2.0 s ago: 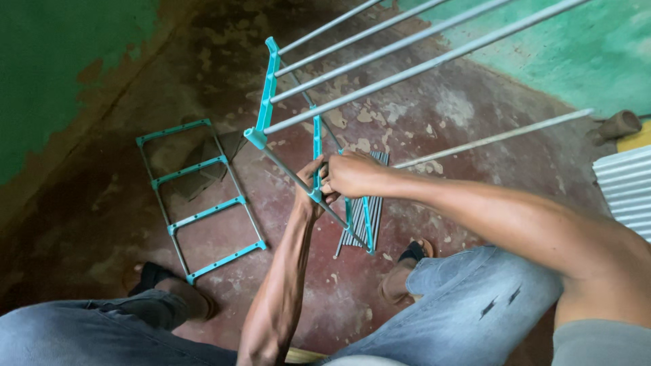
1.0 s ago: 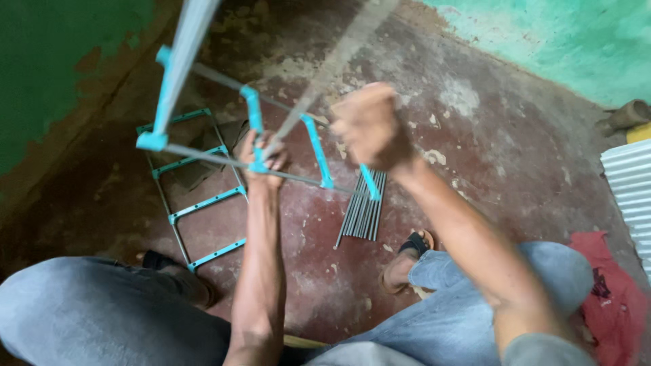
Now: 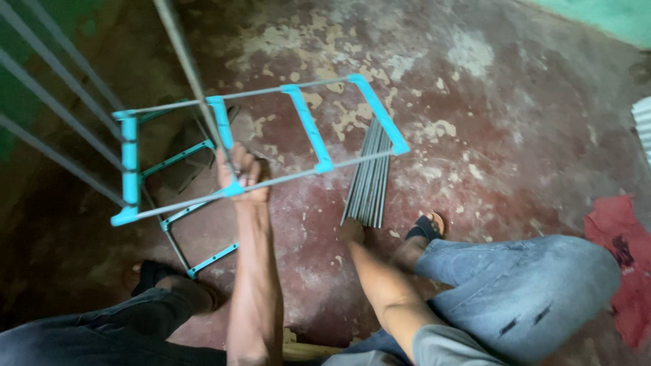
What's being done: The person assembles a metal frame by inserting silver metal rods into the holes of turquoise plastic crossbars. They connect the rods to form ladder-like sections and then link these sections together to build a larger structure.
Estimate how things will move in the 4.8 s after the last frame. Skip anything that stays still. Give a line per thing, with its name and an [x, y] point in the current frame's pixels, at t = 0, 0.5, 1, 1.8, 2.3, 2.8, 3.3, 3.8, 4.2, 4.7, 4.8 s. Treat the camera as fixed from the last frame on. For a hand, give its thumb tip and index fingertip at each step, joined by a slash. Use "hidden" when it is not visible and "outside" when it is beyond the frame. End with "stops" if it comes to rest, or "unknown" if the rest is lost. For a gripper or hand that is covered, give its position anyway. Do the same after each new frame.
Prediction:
turquoise and silver rack frame: [229, 140] [242, 146] [241, 149] [290, 149] [300, 149] [299, 147] [304, 148] [298, 145] stops
silver metal rod: [188, 66] [213, 80] [239, 71] [352, 71] [442, 122] [422, 106] [390, 97] [458, 159] [452, 160] [443, 143] [447, 150]
silver metal rod: [355, 175] [348, 180] [342, 234] [467, 81] [444, 91] [435, 80] [457, 83] [451, 90] [452, 108] [433, 84] [444, 86]
left hand: [219, 148]/[228, 159] [232, 149]/[244, 167] [231, 151]/[241, 173] [283, 152]/[292, 177] [292, 157]/[302, 182] [291, 156]/[299, 184] [296, 154]/[310, 177] [296, 157]/[306, 174] [292, 152]/[302, 172] [284, 149]/[294, 171] [285, 148]/[293, 173]
right hand: [334, 226]/[344, 225] [325, 231]/[332, 228] [374, 193]/[375, 197] outside outside [437, 67]/[451, 56] [445, 91]/[451, 72] [437, 93]/[444, 82] [439, 112]/[434, 108] [401, 167]/[392, 162] [394, 184]/[384, 174]

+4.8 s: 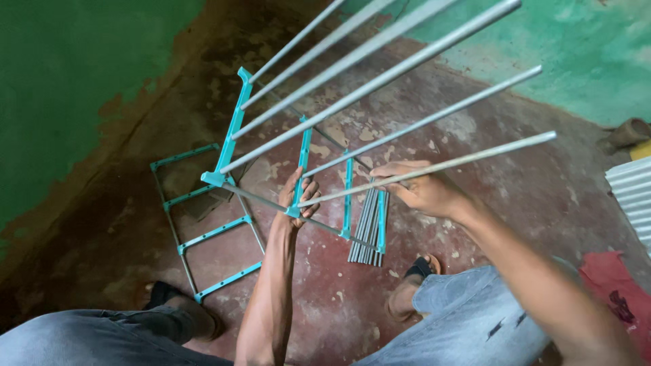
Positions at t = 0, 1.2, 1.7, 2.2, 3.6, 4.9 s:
turquoise and silver rack frame: [303, 163] [331, 179] [329, 188] [333, 190] [322, 184] [291, 168]
silver metal rod: [427, 170] [454, 198] [445, 229] [456, 236] [436, 190] [273, 106]
silver metal rod: [422, 122] [469, 162] [447, 175] [458, 191] [425, 142] [280, 91]
left hand: [296, 166]/[302, 186] [330, 177]/[331, 198] [324, 184]/[332, 194] [332, 185]/[333, 203] [320, 184]/[326, 194] [285, 167]/[305, 165]
right hand: [385, 186]/[377, 178] [390, 185]/[386, 175] [374, 198]/[379, 191] [383, 203]/[385, 196] [363, 178]/[372, 169] [359, 191]/[359, 168]

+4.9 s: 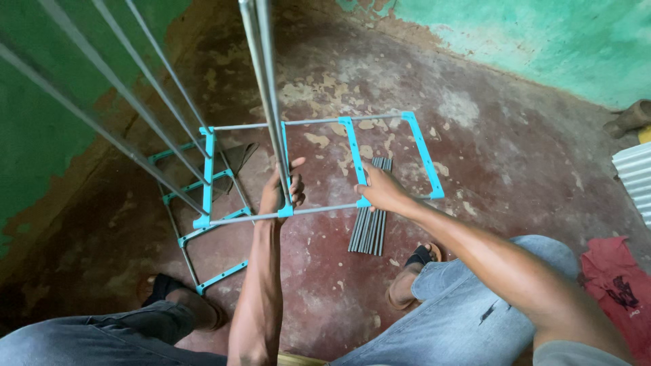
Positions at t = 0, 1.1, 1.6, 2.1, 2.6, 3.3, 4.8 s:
turquoise and silver rack frame: [286, 166] [273, 159] [245, 165] [249, 157] [252, 162] [251, 167] [271, 168]
silver metal rod: [267, 102] [229, 134] [172, 163] [171, 167] [174, 165] [169, 131] [314, 126]
silver metal rod: [273, 86] [225, 73] [170, 121] [182, 127] [183, 120] [172, 96] [299, 83]
silver metal rod: hidden hidden hidden [357, 203] [358, 203] [318, 212] [474, 131]
left hand: [280, 165]/[301, 162] [267, 163]/[281, 165] [238, 165]/[249, 165] [242, 160]/[257, 157] [246, 169]/[261, 162] [244, 170]/[259, 170] [264, 172]/[281, 176]
right hand: [356, 188]/[357, 165] [356, 166]/[363, 143] [392, 167]/[398, 160] [342, 252]/[344, 242] [340, 253]/[340, 253] [314, 241]/[311, 243] [489, 138]/[491, 132]

